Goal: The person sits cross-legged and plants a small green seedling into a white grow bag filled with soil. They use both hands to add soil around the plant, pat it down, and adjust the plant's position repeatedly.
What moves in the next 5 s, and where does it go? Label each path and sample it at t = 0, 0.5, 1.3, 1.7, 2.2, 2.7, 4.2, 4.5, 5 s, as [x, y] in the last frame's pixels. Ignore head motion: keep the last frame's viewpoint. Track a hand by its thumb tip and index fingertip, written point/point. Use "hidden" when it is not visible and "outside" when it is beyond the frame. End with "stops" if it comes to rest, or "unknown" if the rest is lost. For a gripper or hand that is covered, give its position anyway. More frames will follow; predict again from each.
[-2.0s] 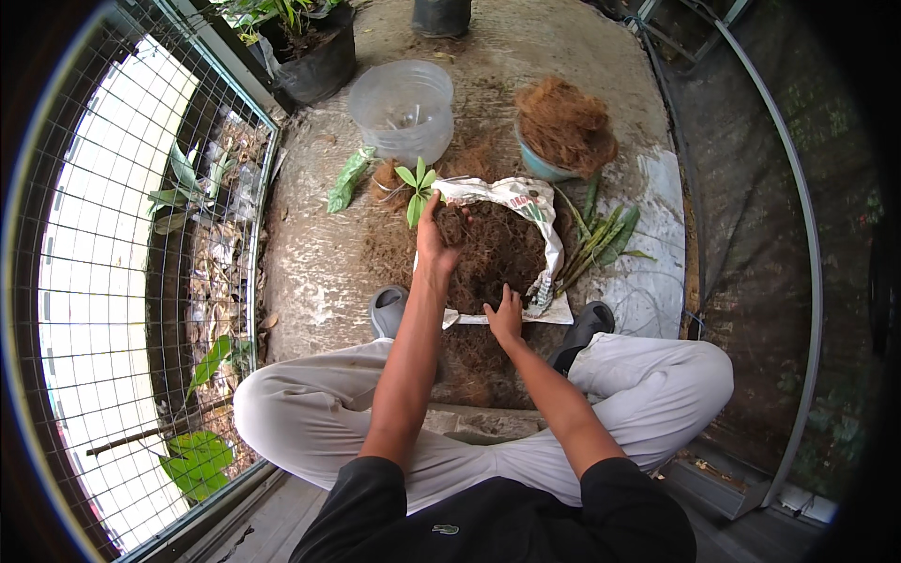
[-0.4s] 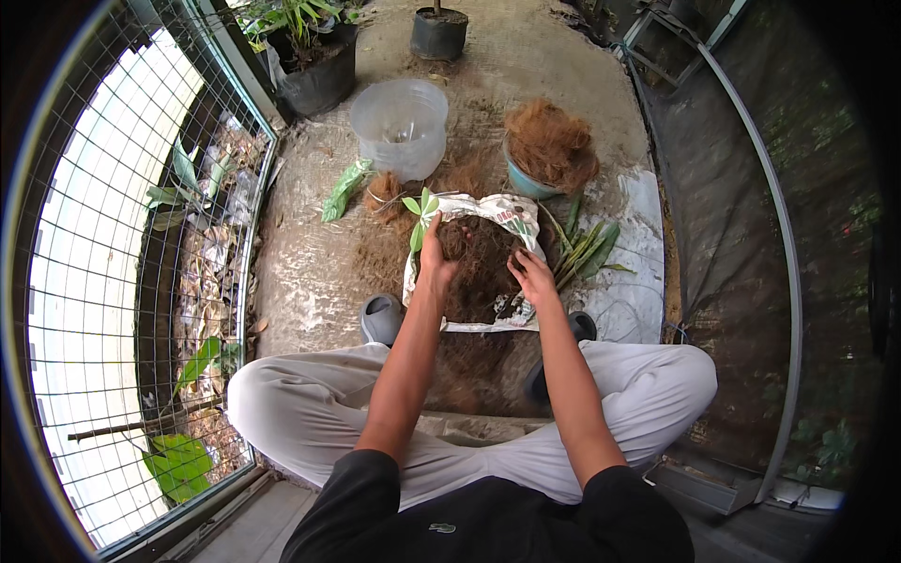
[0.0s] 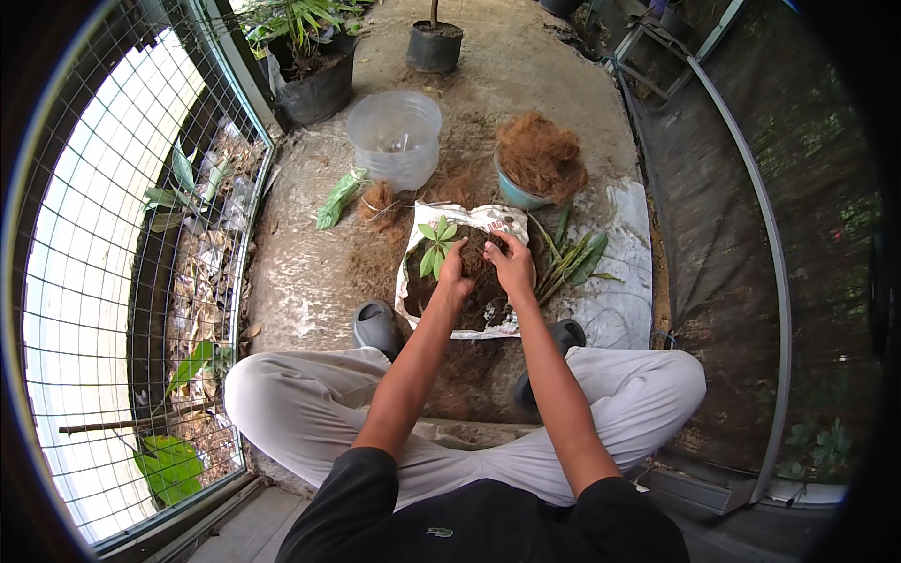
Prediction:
green seedling with soil root ball: [449, 249] [451, 251] [438, 245] [463, 244] [480, 244] [485, 248] [478, 243] stops
left hand: [465, 237]/[477, 238] [474, 235]/[483, 239] [459, 238]/[469, 232] [487, 232]/[497, 233] [493, 244]/[506, 254] [490, 244]/[471, 256] [507, 272]/[504, 258] [497, 274]/[496, 263] [497, 270]/[494, 260]
right hand: [488, 243]/[491, 233] [482, 257]/[482, 239] [456, 261]/[472, 233] [522, 232]/[513, 220] [526, 239]/[495, 248] [500, 254]/[474, 258] [502, 254]/[493, 254] [497, 253]/[487, 255] [497, 249]/[486, 251]

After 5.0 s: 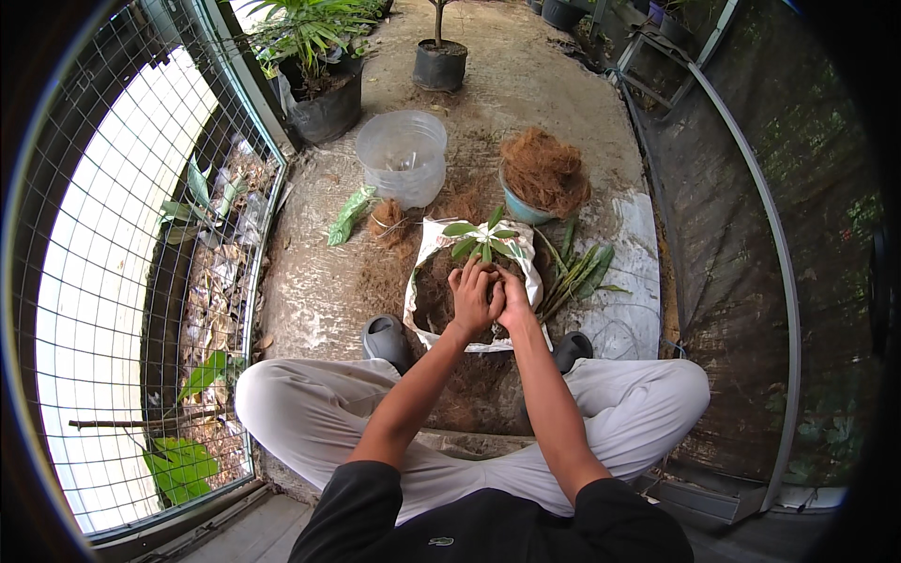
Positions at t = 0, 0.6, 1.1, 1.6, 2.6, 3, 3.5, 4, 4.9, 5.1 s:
green seedling with soil root ball: [484, 255] [484, 255] [497, 252] [492, 253] [501, 250] [494, 255] [482, 269] [430, 244] [414, 250] [414, 250]
left hand: [498, 283]/[495, 273] [500, 283]/[497, 274] [519, 290]/[513, 282] [512, 288]/[505, 275] [512, 255]/[518, 266] [513, 269]/[518, 275] [496, 261]/[510, 262] [437, 232]/[445, 230] [416, 237]/[424, 237] [416, 237]/[425, 237]
right hand: [498, 263]/[488, 265] [502, 268]/[490, 266] [513, 261]/[500, 264] [505, 260]/[492, 264] [525, 254]/[530, 253] [528, 261]/[526, 257] [534, 253]/[517, 255] [511, 298]/[512, 298] [493, 329]/[503, 322] [494, 329]/[503, 321]

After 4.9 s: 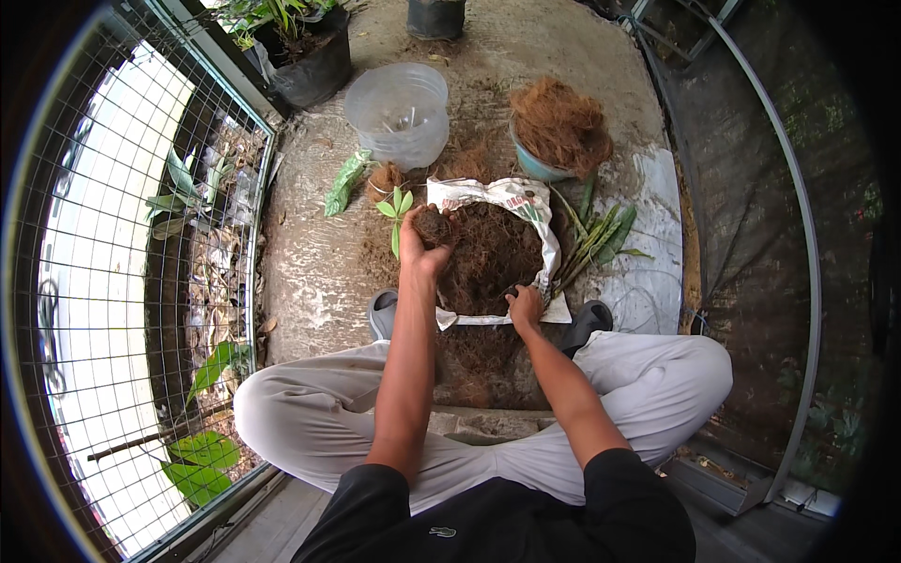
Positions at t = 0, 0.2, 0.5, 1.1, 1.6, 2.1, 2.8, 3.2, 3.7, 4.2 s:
right hand: [508, 296]/[518, 288] [509, 296]/[518, 287] [510, 294]/[520, 289] [519, 272]/[525, 270] [498, 289]/[503, 271] [492, 301]/[499, 278] [488, 284]/[494, 281] [491, 267]/[492, 269] [489, 238]/[490, 238] [517, 209]/[514, 213]

